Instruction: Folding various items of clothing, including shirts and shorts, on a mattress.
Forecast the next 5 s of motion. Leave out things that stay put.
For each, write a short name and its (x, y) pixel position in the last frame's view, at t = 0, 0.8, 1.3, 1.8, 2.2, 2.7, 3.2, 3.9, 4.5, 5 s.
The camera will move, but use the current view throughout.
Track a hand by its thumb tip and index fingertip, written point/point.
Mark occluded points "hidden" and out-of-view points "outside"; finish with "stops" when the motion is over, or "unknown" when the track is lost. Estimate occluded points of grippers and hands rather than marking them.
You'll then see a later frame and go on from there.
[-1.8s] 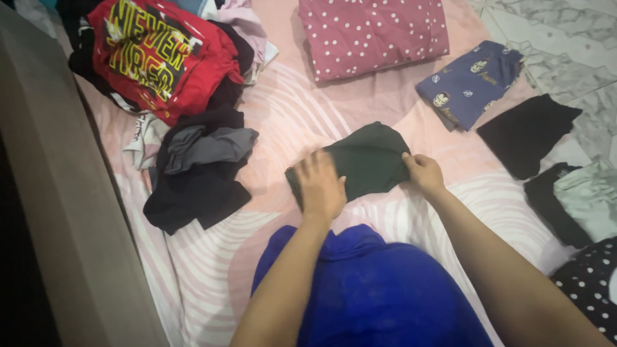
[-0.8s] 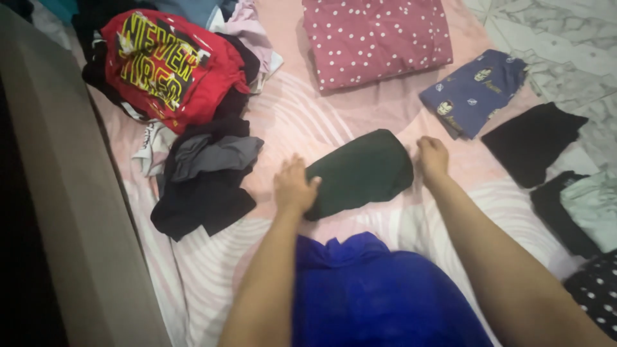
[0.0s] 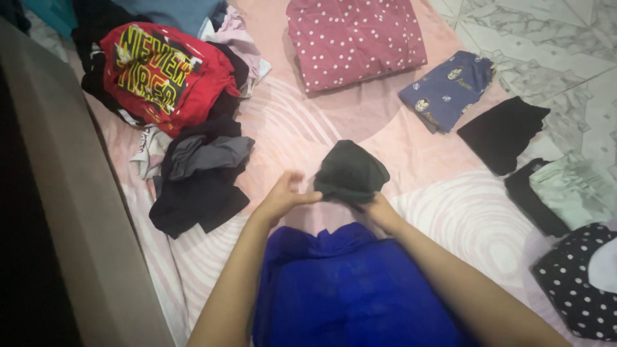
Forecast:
dark green shorts: (351, 173) (356, 181) (360, 183) (353, 187) (390, 187) (491, 202) (576, 194) (548, 199) (548, 200) (548, 206)
left hand: (314, 191)/(309, 187) (338, 161)/(324, 177) (369, 192)/(358, 157) (346, 181)/(338, 177) (379, 187)/(385, 172) (486, 197)/(476, 175) (568, 212)/(564, 178) (582, 206)/(605, 178) (565, 226)/(594, 179) (546, 225)/(564, 163)
right hand: (353, 201)/(347, 194) (373, 181)/(383, 191) (369, 182)/(386, 188) (371, 185)/(386, 193) (427, 179)/(404, 177) (529, 214)/(529, 202) (611, 208)/(608, 205) (601, 192)/(602, 190) (599, 196)/(600, 194) (608, 197)/(613, 195)

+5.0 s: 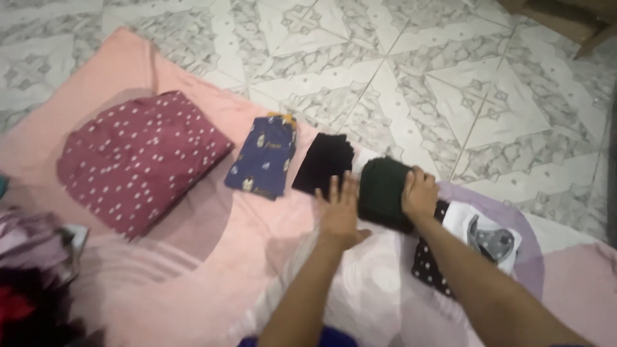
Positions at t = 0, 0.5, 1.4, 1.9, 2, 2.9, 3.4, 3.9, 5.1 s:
dark green shorts: (386, 193) (354, 194) stops
gray shorts: outside outside (16, 343) (1, 338) outside (186, 235) (211, 231) (205, 232) (213, 271)
left hand: (371, 235)/(353, 176) (302, 256)/(271, 215) outside outside outside outside/(157, 346) (144, 295)/(135, 293) (131, 276)/(92, 264) outside/(140, 330)
right hand: (409, 174)/(414, 166) (317, 197)/(317, 186) (69, 346)/(76, 345) (93, 341)/(99, 342) (82, 343)/(88, 341) (146, 231)/(141, 207) (228, 230)/(238, 234) (222, 196)/(225, 194) (265, 232)/(272, 237)

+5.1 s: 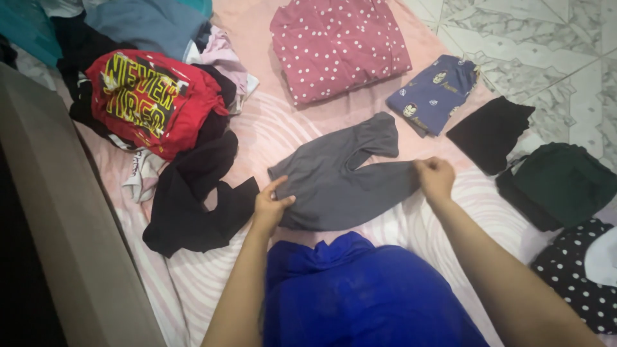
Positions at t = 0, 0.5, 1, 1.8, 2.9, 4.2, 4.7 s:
gray shorts: (333, 180) (330, 188) (331, 189) (327, 185) (320, 182) (313, 150) (311, 149)
left hand: (295, 201)/(291, 184) (289, 218)/(273, 189) (287, 205)/(269, 182) (267, 194)/(259, 178) (281, 248)/(277, 231) (250, 174)/(235, 171) (299, 179)/(278, 148)
right hand: (415, 163)/(417, 170) (414, 187)/(405, 183) (400, 149)/(409, 152) (375, 127)/(382, 124) (394, 237)/(392, 215) (362, 96)/(363, 92) (306, 160)/(307, 134)

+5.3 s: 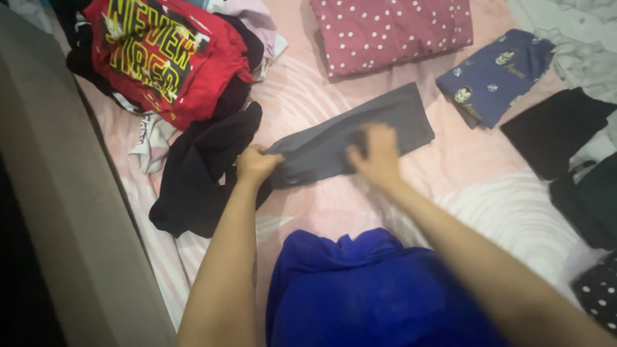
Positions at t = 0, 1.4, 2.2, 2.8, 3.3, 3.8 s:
gray shorts: (345, 138) (358, 163) (358, 164) (350, 162) (354, 171) (394, 160)
left hand: (281, 158)/(264, 150) (343, 150)/(335, 135) (360, 200)/(348, 148) (379, 237)/(369, 188) (323, 173)/(304, 162) (366, 168)/(362, 179)
right hand: (352, 150)/(363, 127) (379, 156)/(379, 153) (375, 169)/(377, 145) (374, 170)/(378, 147) (365, 173)/(379, 178) (410, 149)/(411, 139)

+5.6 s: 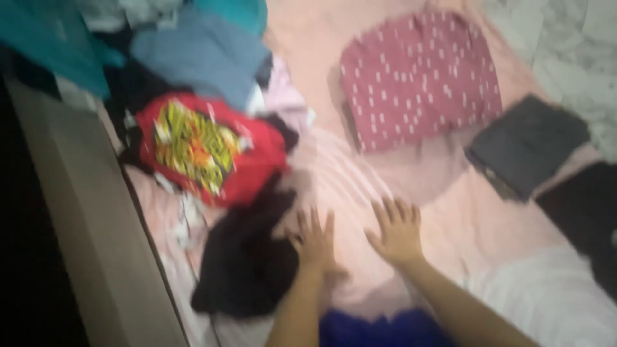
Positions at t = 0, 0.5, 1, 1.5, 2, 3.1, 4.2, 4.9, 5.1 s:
black leggings: (246, 262) (246, 262) (246, 262) (246, 262) (246, 262) outside (448, 230) (401, 338) outside
right hand: (368, 232)/(376, 203) (373, 243)/(379, 226) (366, 244)/(376, 220) (379, 232)/(388, 202) (386, 253)/(398, 220) (405, 285)/(402, 276) (542, 166)/(543, 131) (418, 316)/(405, 286) (411, 338)/(402, 298)

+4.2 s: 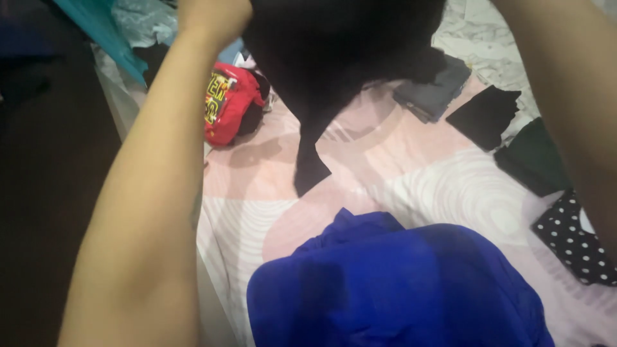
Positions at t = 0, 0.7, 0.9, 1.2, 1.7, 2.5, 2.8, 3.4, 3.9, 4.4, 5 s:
black leggings: (333, 53) (344, 163) (344, 161) (368, 123) (318, 129) (319, 186) (319, 191) (317, 192) (310, 188) stops
left hand: (239, 7)/(238, 5) (319, 172)/(323, 130) (338, 170)/(338, 157) (352, 103)/(355, 88) (246, 117)/(233, 112) (271, 212)/(268, 195) (262, 216)/(260, 199) (260, 222)/(259, 204) (244, 184)/(240, 174) (248, 189)/(248, 183) (244, 199)/(234, 183)
right hand: (384, 39)/(381, 24) (357, 160)/(350, 149) (350, 161)/(343, 143) (437, 140)/(430, 134) (387, 55)/(391, 30) (417, 177)/(418, 176) (442, 155)/(446, 161) (448, 179)/(460, 181) (397, 127)/(405, 121) (378, 122)/(392, 109) (393, 134)/(401, 120)

